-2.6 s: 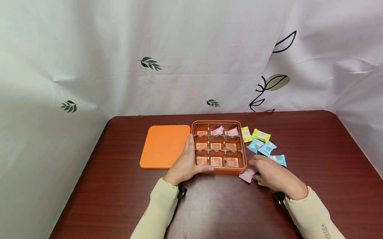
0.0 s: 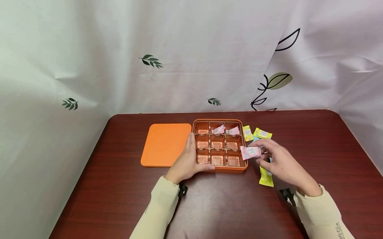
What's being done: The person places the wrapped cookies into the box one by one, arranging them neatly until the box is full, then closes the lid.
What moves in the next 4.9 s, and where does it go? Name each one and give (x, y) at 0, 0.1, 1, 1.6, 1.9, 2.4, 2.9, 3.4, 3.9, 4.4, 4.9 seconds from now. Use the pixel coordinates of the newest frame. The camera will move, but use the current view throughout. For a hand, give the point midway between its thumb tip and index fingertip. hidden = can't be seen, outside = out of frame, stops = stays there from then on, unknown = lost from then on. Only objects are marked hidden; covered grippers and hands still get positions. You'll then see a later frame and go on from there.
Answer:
pink wrapped cookie: (251, 153) (252, 151) (246, 146) (236, 140) (231, 135) (223, 131) (216, 128) (212, 124) (211, 123) (207, 125) (206, 126)
right hand: (254, 155) (254, 154) (247, 148) (237, 143) (233, 137) (224, 132) (217, 129) (214, 124) (211, 123) (206, 125) (204, 125)

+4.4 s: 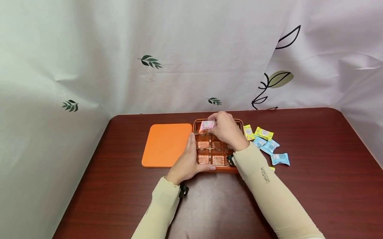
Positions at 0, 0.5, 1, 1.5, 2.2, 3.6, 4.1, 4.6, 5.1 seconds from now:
pink wrapped cookie: (208, 125) (206, 126) (203, 128) (202, 129) (202, 130) hidden (205, 129) stops
right hand: (206, 125) (204, 125) (201, 127) (200, 128) (199, 127) (198, 132) (200, 127) (210, 129) (224, 134)

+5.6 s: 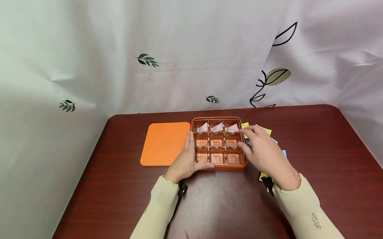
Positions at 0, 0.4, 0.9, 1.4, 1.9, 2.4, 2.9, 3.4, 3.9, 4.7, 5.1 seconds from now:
yellow wrapped cookie: (263, 175) (263, 175) (263, 175) (263, 175) (263, 175) (262, 174) (262, 174) (262, 171) (262, 166) (263, 162) (264, 162)
right hand: (238, 138) (247, 141) (252, 145) (256, 157) (258, 176) (260, 180) (259, 179) (260, 176) (262, 169) (265, 164) (268, 164)

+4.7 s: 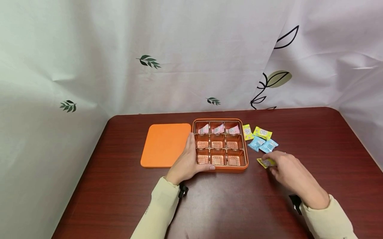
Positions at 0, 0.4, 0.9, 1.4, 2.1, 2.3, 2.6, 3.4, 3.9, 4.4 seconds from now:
yellow wrapped cookie: (266, 163) (267, 163) (266, 159) (266, 158) (263, 153) (262, 152) (259, 149) (254, 142) (247, 143) (242, 142)
right hand: (266, 166) (270, 166) (268, 162) (268, 160) (265, 156) (263, 154) (261, 151) (255, 146) (247, 146) (241, 146)

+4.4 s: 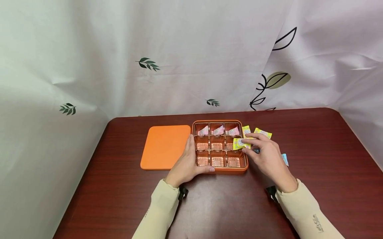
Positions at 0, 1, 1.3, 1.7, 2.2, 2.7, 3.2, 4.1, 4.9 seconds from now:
yellow wrapped cookie: (242, 143) (235, 144) stops
right hand: (241, 147) (235, 146) (234, 146) (233, 146) (231, 147) (231, 147) (233, 147) (234, 148) (241, 146)

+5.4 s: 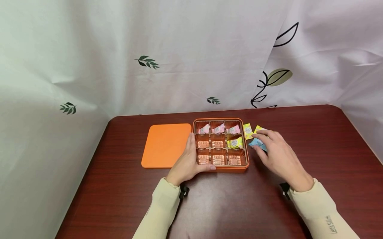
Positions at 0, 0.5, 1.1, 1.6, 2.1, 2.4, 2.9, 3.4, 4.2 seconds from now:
right hand: (253, 143) (263, 138) (267, 134) (268, 133) (267, 133) (266, 134) (266, 133) (267, 135) (269, 138)

